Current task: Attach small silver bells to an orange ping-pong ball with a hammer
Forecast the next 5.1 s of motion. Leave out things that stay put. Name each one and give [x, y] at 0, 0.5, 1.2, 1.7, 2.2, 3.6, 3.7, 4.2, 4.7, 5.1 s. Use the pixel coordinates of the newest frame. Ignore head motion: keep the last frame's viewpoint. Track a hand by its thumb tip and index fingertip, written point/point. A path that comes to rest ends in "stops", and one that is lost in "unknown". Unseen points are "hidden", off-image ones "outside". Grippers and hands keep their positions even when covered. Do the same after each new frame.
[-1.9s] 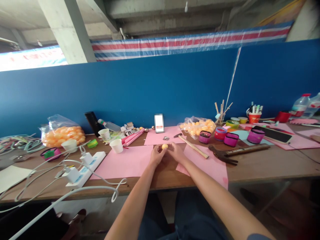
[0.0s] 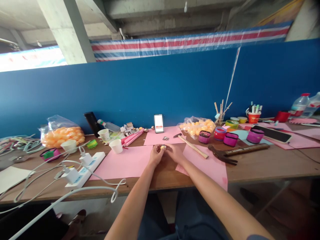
orange ping-pong ball with silver studs: [163, 147] [163, 147] [163, 148] [163, 148] [163, 149] [163, 150] [162, 150] [161, 141] stops
left hand: [164, 147]/[163, 145] [164, 148]/[163, 144] [164, 148]/[164, 145] [164, 148]/[165, 146] [164, 149]/[164, 146] [163, 149]/[163, 148] [164, 149]/[163, 148] [160, 139]/[159, 139] stops
right hand: [167, 150]/[164, 145] [166, 150]/[164, 145] [166, 150]/[164, 145] [166, 150]/[164, 146] [166, 151]/[164, 147] [166, 153]/[164, 149] [166, 152]/[165, 147] [168, 152]/[166, 147] [160, 154]/[157, 154] [170, 140]/[168, 140]

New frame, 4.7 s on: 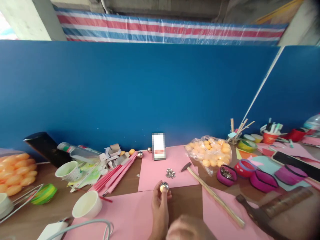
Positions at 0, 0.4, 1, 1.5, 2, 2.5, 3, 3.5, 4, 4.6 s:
small silver tack: hidden hidden [175, 176] [176, 181] [175, 184] [174, 185] stops
right hand: outside/[168, 239] [179, 179]/[175, 178] [178, 177]/[176, 178] [178, 181]/[177, 183] [177, 183]/[177, 186] [177, 184]/[175, 185] [176, 186]/[175, 187] [175, 188]/[174, 190] stops

